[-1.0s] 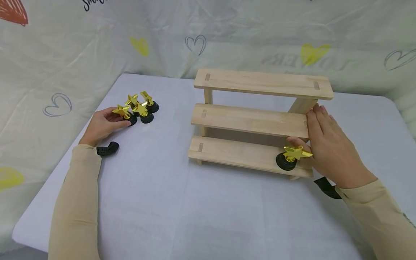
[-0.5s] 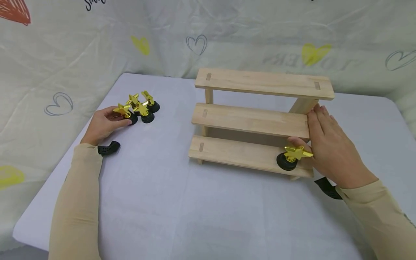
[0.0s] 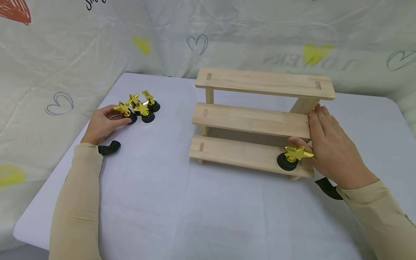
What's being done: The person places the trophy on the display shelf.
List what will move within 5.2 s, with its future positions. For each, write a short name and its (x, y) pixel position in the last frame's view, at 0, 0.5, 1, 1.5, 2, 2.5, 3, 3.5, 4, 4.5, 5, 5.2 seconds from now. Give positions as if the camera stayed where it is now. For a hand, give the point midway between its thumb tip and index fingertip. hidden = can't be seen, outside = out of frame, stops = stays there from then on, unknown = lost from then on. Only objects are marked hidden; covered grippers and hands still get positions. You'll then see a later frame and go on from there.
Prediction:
gold star trophy with black base: (127, 113) (127, 111) (126, 109) (118, 106) (119, 105) (123, 104) (121, 101) (127, 95) (147, 94) (162, 97) (174, 104) (180, 105)
left hand: (133, 116) (132, 115) (131, 113) (125, 111) (126, 110) (129, 108) (128, 104) (135, 98) (153, 97) (169, 102) (181, 109) (187, 111)

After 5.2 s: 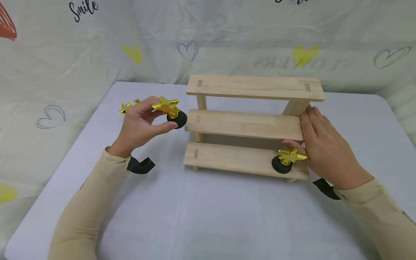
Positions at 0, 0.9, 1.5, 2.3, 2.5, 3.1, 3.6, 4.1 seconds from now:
gold star trophy with black base: (172, 113) (197, 134) (209, 149) (213, 155) (211, 154) (208, 152) stops
left hand: (179, 118) (203, 141) (214, 156) (217, 160) (216, 160) (213, 157) stops

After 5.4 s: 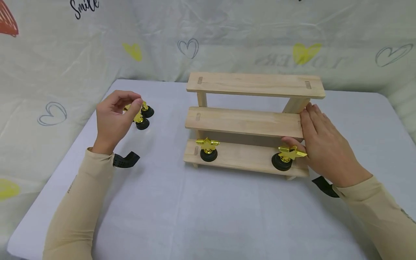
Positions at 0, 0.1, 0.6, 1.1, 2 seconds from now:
left hand: (143, 99) (138, 96) (123, 93) (123, 100) (134, 111)

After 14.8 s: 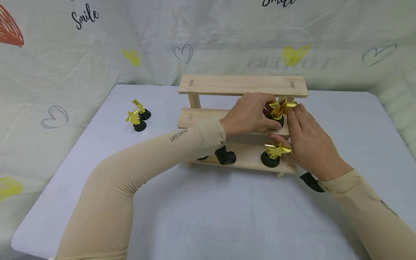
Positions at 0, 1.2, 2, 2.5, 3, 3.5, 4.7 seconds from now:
left hand: (284, 120) (279, 115) (278, 119) (275, 116) (267, 114) (255, 115) (224, 137)

